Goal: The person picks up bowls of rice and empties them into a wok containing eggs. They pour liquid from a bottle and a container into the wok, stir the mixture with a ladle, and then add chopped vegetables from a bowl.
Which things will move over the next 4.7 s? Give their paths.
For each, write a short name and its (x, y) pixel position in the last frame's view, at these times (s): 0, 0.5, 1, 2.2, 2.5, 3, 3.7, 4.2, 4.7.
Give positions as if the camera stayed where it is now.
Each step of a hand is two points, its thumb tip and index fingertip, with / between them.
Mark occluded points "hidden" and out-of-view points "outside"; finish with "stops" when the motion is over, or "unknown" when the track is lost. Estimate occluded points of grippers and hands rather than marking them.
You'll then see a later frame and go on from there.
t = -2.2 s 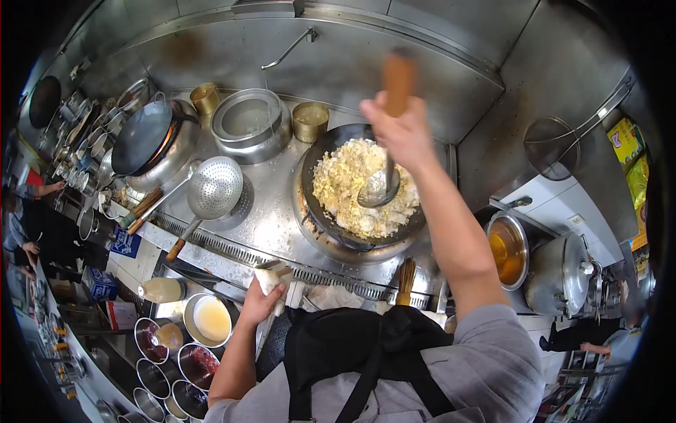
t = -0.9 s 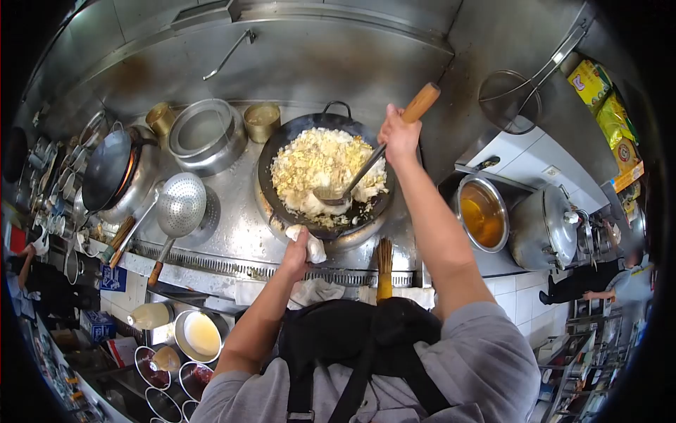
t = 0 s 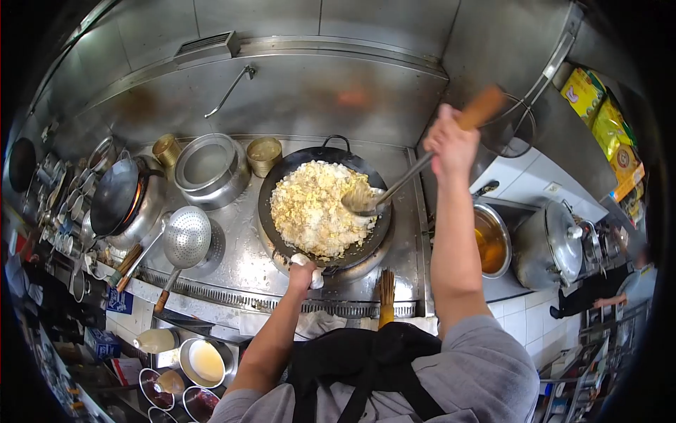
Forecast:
metal ladle with wooden handle: (407, 178) (358, 180) (380, 161) (287, 194) (325, 201) (339, 203) (364, 181) (360, 191) (352, 194)
black wok of egg fried rice: (324, 207) (323, 207) (320, 207) (311, 209) (314, 212) (312, 228) (307, 255) (304, 251) (304, 234)
folded white cloth: (309, 269) (308, 268) (309, 268) (310, 267) (313, 270) (313, 288) (296, 332) (298, 324) (302, 288)
left hand: (314, 260)/(315, 261) (311, 260)/(312, 262) (311, 262)/(312, 263) (313, 261)/(309, 258) (318, 262)/(318, 261) (317, 285)/(318, 281) (306, 321)/(305, 314) (307, 315)/(306, 308) (310, 284)/(308, 280)
right hand: (439, 107)/(439, 121) (368, 118)/(373, 131) (396, 94)/(401, 105) (295, 164)/(310, 175) (326, 137)/(339, 145) (356, 122)/(364, 133) (376, 62)/(388, 89) (381, 81)/(390, 107) (370, 112)/(376, 130)

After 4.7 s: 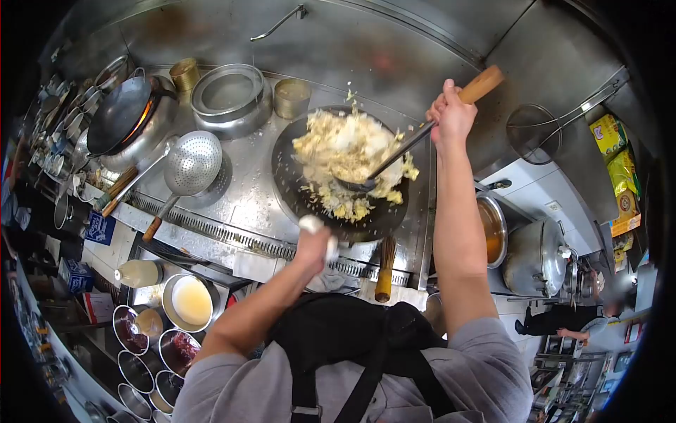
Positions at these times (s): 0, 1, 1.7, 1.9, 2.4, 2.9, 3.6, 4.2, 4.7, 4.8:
metal ladle with wooden handle: (410, 145) (440, 100) (402, 128) (388, 129) (387, 142) (416, 142) (408, 130) (381, 144) (373, 120) (362, 140)
black wok of egg fried rice: (341, 174) (351, 160) stops
folded white cloth: (320, 233) (230, 301) (262, 300) (257, 300) (264, 304) (264, 301) (271, 291) (259, 301) (229, 316) (226, 315)
left hand: (330, 229)/(327, 225) (235, 292)/(233, 285) (275, 306)/(263, 285) (273, 307)/(261, 286) (278, 312)/(267, 290) (278, 307)/(268, 288) (284, 299)/(276, 282) (270, 308)/(264, 294) (241, 320)/(234, 311) (237, 318)/(227, 309)
right hand: (448, 78)/(449, 95) (451, 32)/(457, 50) (400, 62)/(410, 73) (400, 91)/(406, 103) (373, 97)/(385, 110) (433, 71)/(439, 84) (409, 75)/(417, 85) (381, 82)/(393, 100) (392, 81)/(397, 95) (372, 84)/(379, 97)

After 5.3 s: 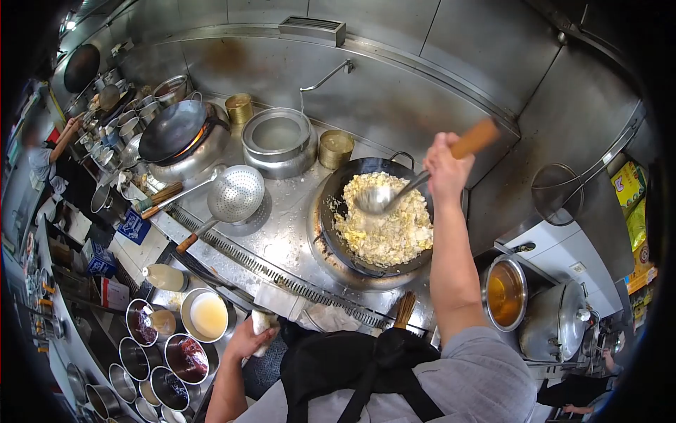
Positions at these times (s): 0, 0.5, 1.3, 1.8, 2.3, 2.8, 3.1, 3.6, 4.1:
metal ladle with wooden handle: (413, 183) (396, 192) (458, 216) (444, 200) (437, 177) (411, 166) (440, 166) (407, 190) (445, 206)
folded white cloth: (263, 325) (344, 275) (355, 267) (353, 266) (352, 266) (354, 265) (354, 265) (354, 266) (353, 275)
left hand: (275, 328)/(270, 317) (340, 256)/(350, 266) (362, 264)/(362, 264) (360, 259)/(360, 260) (358, 260)/(355, 260) (360, 263)/(354, 263) (361, 260)/(355, 261) (361, 257)/(361, 258) (362, 268)/(363, 267)
right hand: (430, 135)/(433, 151) (415, 152)/(419, 163) (490, 177)/(494, 184) (473, 157)/(473, 167) (448, 124)/(452, 133) (429, 142)/(432, 157) (462, 126)/(466, 137) (423, 156)/(425, 174) (484, 135)/(484, 152)

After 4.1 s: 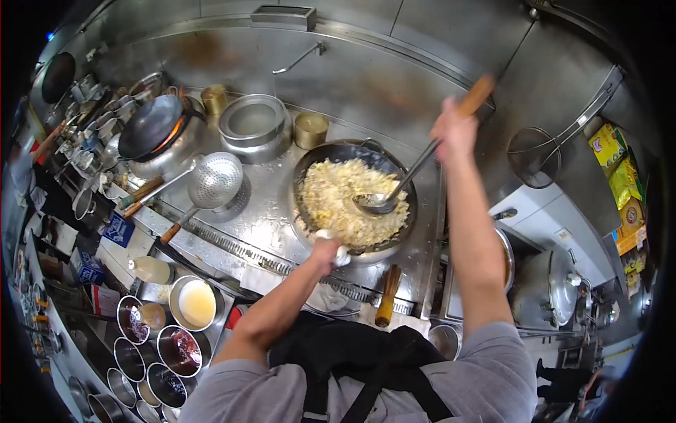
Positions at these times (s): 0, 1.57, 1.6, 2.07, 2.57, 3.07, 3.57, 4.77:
metal ladle with wooden handle: (417, 165) (398, 172) (401, 170) (384, 169) (368, 163) (379, 167) (406, 163) (382, 181)
folded white cloth: (335, 246) (334, 249) (330, 257) (234, 287) (239, 296) (239, 302) (244, 306) hidden
left hand: (342, 238)/(343, 238) (336, 241)/(338, 243) (330, 246)/(335, 249) (233, 280)/(235, 277) (249, 296)/(244, 287) (251, 305)/(241, 290) (256, 314)/(245, 297) (246, 379)/(243, 377)
right hand: (450, 95)/(452, 111) (420, 107)/(424, 121) (423, 101)/(429, 116) (405, 118)/(409, 125) (369, 135)/(372, 135) (391, 134)/(398, 144) (419, 114)/(420, 125) (381, 137)/(385, 147)

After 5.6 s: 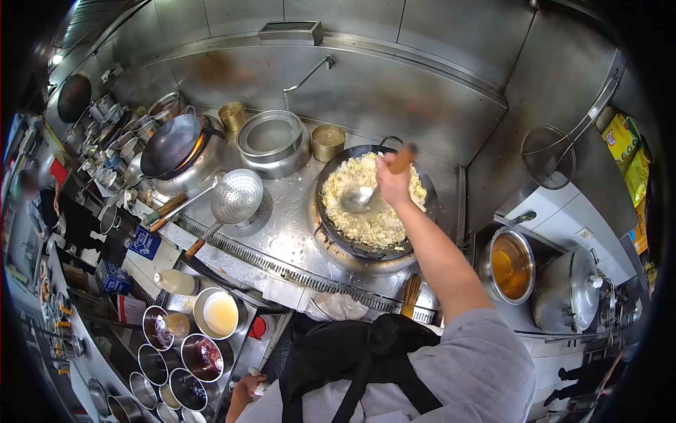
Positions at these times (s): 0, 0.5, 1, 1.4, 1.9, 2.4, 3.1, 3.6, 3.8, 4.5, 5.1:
metal ladle with wooden handle: (375, 190) (387, 186) (408, 191) (404, 191) (434, 199) (434, 199) (466, 169) (403, 180) (420, 150) (416, 154) (485, 158)
black wok of egg fried rice: (376, 201) (376, 201) (376, 201) (376, 201) (376, 201) (379, 203) (376, 197) (373, 198) (375, 197) (375, 197) (364, 229)
folded white cloth: (259, 384) (262, 378) (259, 374) (257, 366) (282, 323) (361, 257) (353, 250) (351, 247) (350, 247) (350, 248) (344, 293)
left hand: (266, 375)/(263, 373) (267, 368)/(264, 369) (265, 365)/(265, 365) (260, 357)/(261, 360) (286, 321)/(290, 320) (362, 240)/(368, 251) (359, 246)/(358, 242) (355, 244)/(353, 242) (355, 243)/(352, 241) (354, 244)/(352, 241) (352, 267)/(353, 262)
right hand: (382, 142)/(387, 157) (387, 128)/(390, 142) (402, 148)/(411, 164) (393, 155)/(404, 171) (433, 149)/(439, 163) (462, 157)/(464, 166) (491, 146)/(493, 157) (418, 150)/(420, 160) (424, 96)/(426, 109) (419, 108)/(424, 116) (523, 71)/(526, 93)

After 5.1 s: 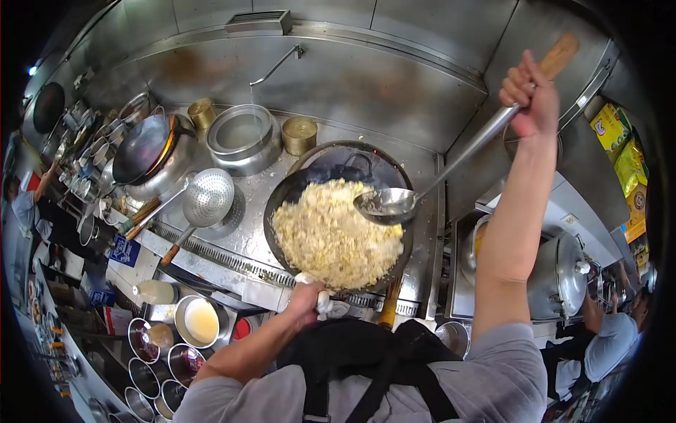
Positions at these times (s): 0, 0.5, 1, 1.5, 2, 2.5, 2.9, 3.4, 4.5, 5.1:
metal ladle with wooden handle: (468, 151) (398, 177) (385, 174) (460, 141) (381, 154) (368, 160) (360, 155) (377, 175) (378, 170) (353, 168)
black wok of egg fried rice: (338, 227) (338, 213) (338, 218) (346, 193) stops
folded white cloth: (321, 296) (315, 272) (311, 287) (326, 265) (253, 299) (231, 294) (235, 299) (227, 313) (220, 326) (241, 318)
left hand: (327, 269)/(329, 263) (321, 271)/(322, 265) (320, 283)/(321, 272) (326, 254)/(328, 253) (258, 300)/(258, 293) (236, 292)/(232, 285) (243, 296)/(237, 289) (235, 315)/(226, 305) (232, 329)/(224, 311) (250, 327)/(240, 304)
right hand: (511, 56)/(515, 80) (427, 84)/(431, 107) (411, 108)/(414, 119) (511, 22)/(518, 47) (391, 99)/(395, 107) (359, 128)/(368, 139) (346, 146)/(353, 155) (362, 128)/(371, 141) (361, 116)/(372, 133) (360, 119)/(365, 131)

